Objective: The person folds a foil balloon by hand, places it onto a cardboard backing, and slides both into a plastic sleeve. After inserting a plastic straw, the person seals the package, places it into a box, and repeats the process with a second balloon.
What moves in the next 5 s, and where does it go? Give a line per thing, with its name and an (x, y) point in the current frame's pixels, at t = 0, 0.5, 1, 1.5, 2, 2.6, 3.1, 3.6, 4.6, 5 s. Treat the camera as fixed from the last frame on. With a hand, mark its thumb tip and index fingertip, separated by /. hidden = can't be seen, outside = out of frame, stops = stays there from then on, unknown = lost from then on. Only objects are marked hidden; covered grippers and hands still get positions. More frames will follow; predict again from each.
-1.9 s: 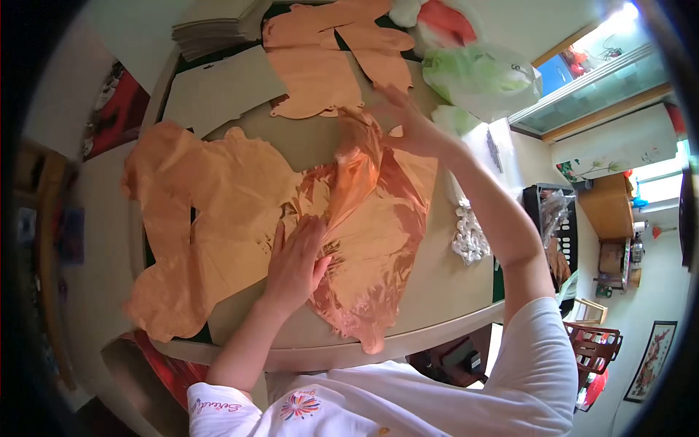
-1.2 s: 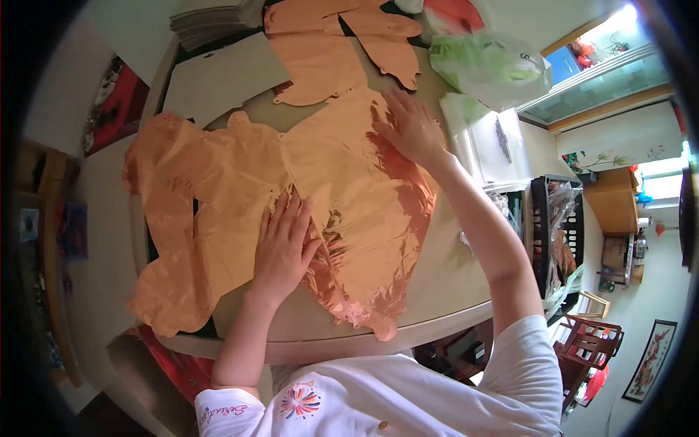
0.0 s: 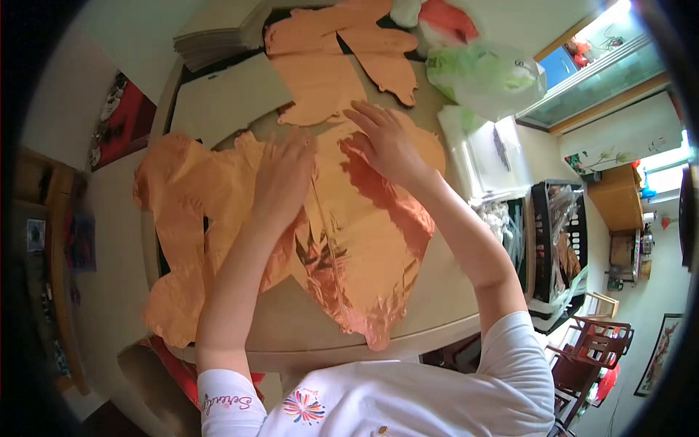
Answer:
rose-gold foil balloon: (320, 68) (313, 62) (309, 67) (312, 67) (313, 28) outside (504, 147) (442, 199) (362, 224) (369, 234)
grey cardboard sheet: (227, 98) (213, 95) (209, 102) stops
thin pile of grey cardboard sheets: (227, 103) (217, 101) (212, 107) stops
left hand: (307, 163)/(311, 137) (214, 125)/(217, 120) (309, 121)/(311, 114) (305, 91)/(299, 92) (321, 89)/(319, 70) (291, 44)/(272, 29) (434, 124)/(433, 113) (504, 389)/(496, 276) (353, 299)/(361, 287) (351, 295)/(359, 286)
right hand: (355, 144)/(347, 115) (328, 117)/(330, 111) (341, 64)/(343, 63) (323, 88)/(324, 82) (345, 16)/(347, 11) unknown

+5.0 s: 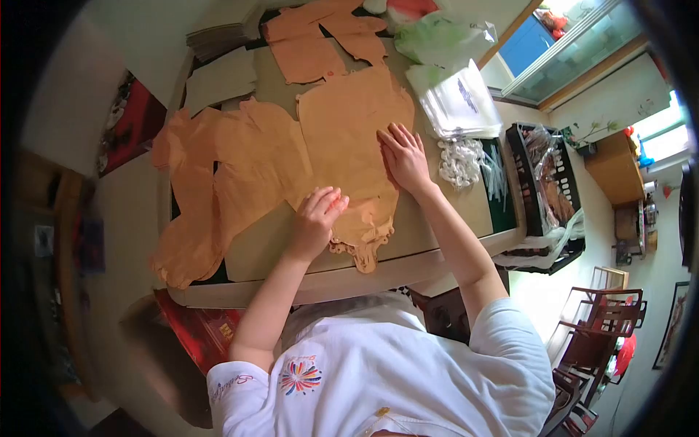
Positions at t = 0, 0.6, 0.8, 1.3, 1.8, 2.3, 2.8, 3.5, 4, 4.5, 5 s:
left hand: (339, 210)/(345, 199) (336, 204)/(338, 200) (343, 214)/(345, 216) (321, 230)/(324, 212) (348, 202)/(348, 186) (311, 206)/(303, 184) (357, 205)/(355, 178) (361, 207)/(358, 178) (362, 212)/(361, 186) (362, 212)/(361, 185) (361, 174)/(365, 160)
right hand: (385, 148)/(381, 132) (385, 148)/(382, 132) (384, 148)/(381, 132) (390, 209)/(384, 193) (396, 162)/(397, 146) (392, 158)/(392, 141) (391, 158)/(389, 144) (389, 160)/(399, 142) (394, 156)/(400, 149) (390, 168)/(390, 160) (368, 185)/(360, 165)

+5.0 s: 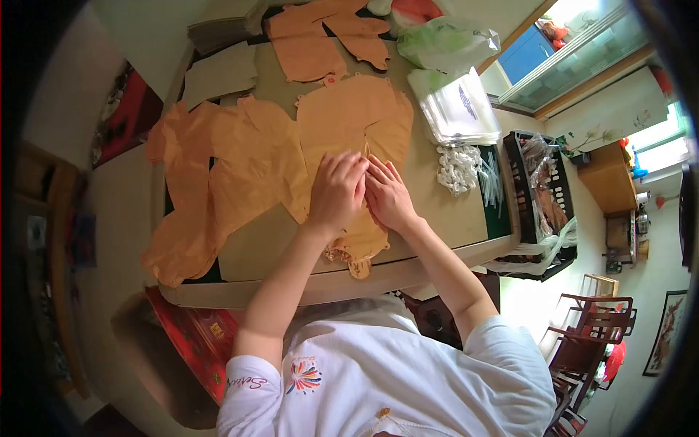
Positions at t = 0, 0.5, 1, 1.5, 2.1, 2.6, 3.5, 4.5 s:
left hand: (361, 177)/(365, 162) (352, 163)/(354, 144) (352, 165)/(353, 146) (352, 165)/(355, 145) (352, 166)/(355, 145) (353, 166)/(355, 145) (353, 166)/(355, 145) (351, 163)/(348, 145)
right hand: (367, 187)/(360, 167) (367, 166)/(364, 148) (381, 106)/(395, 95) (382, 88)/(397, 76) (379, 94)/(391, 87) (376, 94)/(393, 82) (373, 129)/(374, 109) (357, 144)/(354, 124)

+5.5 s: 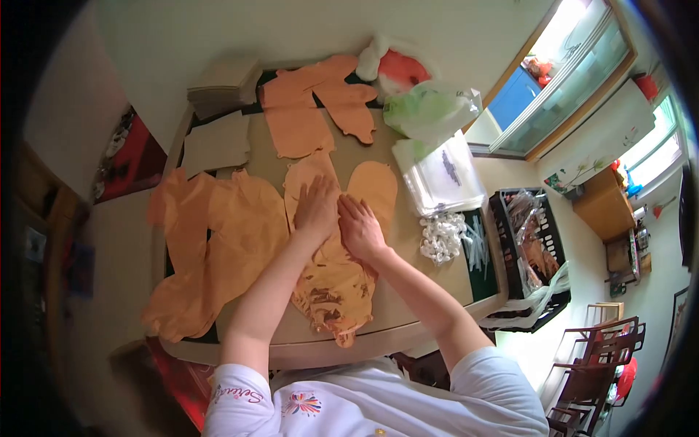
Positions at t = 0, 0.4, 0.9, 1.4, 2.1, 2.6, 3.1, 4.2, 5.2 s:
large rose-gold foil balloon: (374, 197) (370, 218) (370, 218) (345, 236) (335, 235) (327, 241) (334, 253) (317, 256) (325, 260)
rose-gold foil balloon: (325, 235) (334, 244) (337, 243) (338, 287) (338, 290) (342, 298) (340, 296) (324, 280) (328, 274)
left hand: (334, 202)/(331, 179) (335, 219)/(330, 199) (335, 220)/(331, 199) (338, 224)/(330, 198) (319, 208)/(309, 194) (337, 246)/(337, 228) (338, 246)/(338, 228) (254, 238)/(247, 229) (319, 232)/(319, 217)
right hand: (342, 221)/(339, 202) (385, 214)/(397, 207) (380, 212)/(396, 204) (358, 205)/(350, 197) (347, 227)/(341, 208) (350, 229)/(341, 211) (389, 305)/(368, 295) (332, 236)/(329, 219) (331, 237)/(333, 214)

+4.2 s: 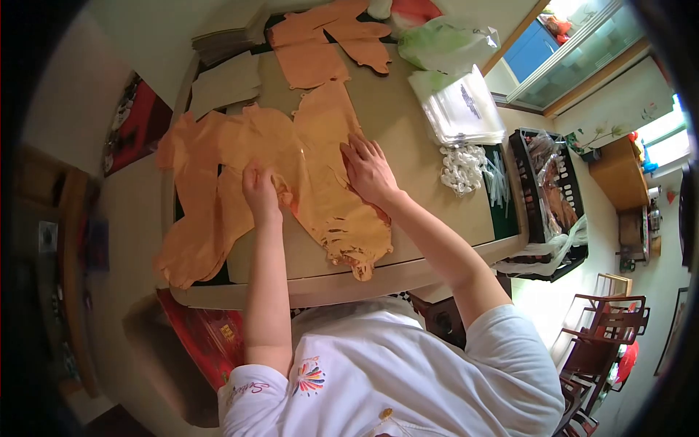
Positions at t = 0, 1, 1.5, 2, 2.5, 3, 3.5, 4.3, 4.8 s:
large rose-gold foil balloon: (333, 186) (342, 190) (343, 186) (344, 188) (340, 185) (338, 188) (339, 192) (341, 176) (342, 170)
rose-gold foil balloon: (341, 208) (346, 201) (343, 186) (345, 189) (340, 185) (338, 188) (339, 192) (341, 176) (339, 166)
left hand: (267, 166)/(260, 159) (336, 155)/(335, 140) (339, 154)/(330, 131) (336, 155)/(327, 132) (318, 152)/(309, 130) (309, 157)/(304, 137) (328, 235)/(328, 205) (346, 178)/(332, 150) (343, 181)/(332, 153)
right hand: (349, 161)/(346, 144) (348, 163)/(350, 139) (347, 163)/(350, 139) (339, 148)/(338, 128) (341, 148)/(339, 128) (340, 147)/(341, 126) (339, 149)/(341, 128) (341, 142)/(342, 123) (320, 148)/(303, 138)

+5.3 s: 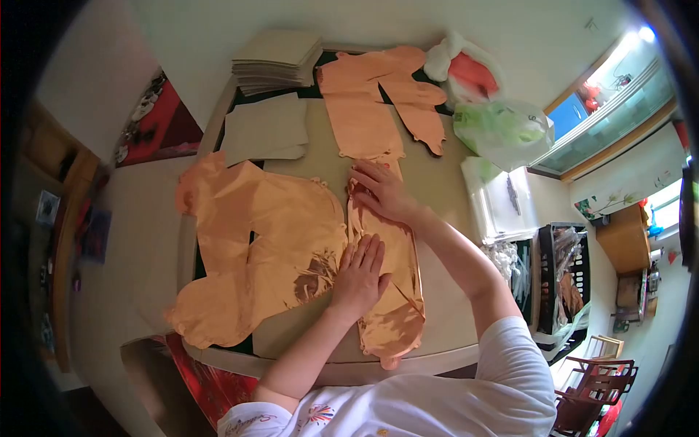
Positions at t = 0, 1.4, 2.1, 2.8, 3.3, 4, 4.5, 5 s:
large rose-gold foil balloon: (384, 249) (394, 319) (392, 345) (390, 338) (393, 313) (396, 313) (394, 302) (397, 301)
rose-gold foil balloon: (384, 249) (392, 315) (384, 219) (377, 211) (392, 293) (398, 301) (397, 294) (400, 292)
grey cardboard sheet: (264, 129) (363, 207) (387, 286) (390, 284) (424, 289) (421, 300) (421, 300) (422, 272)
left hand: (389, 275)/(381, 244) (386, 274)/(382, 245) (374, 305)/(375, 284) (386, 295)/(386, 272) (395, 303)/(390, 276) (359, 270)/(357, 252) (380, 276)/(370, 248) (383, 276)/(373, 249)
right hand: (357, 203)/(350, 173) (414, 231)/(408, 220) (407, 285)/(412, 260) (395, 199)/(401, 198) (421, 247)/(414, 232) (385, 271)/(377, 251) (406, 321)/(401, 298) (424, 291)/(428, 286)

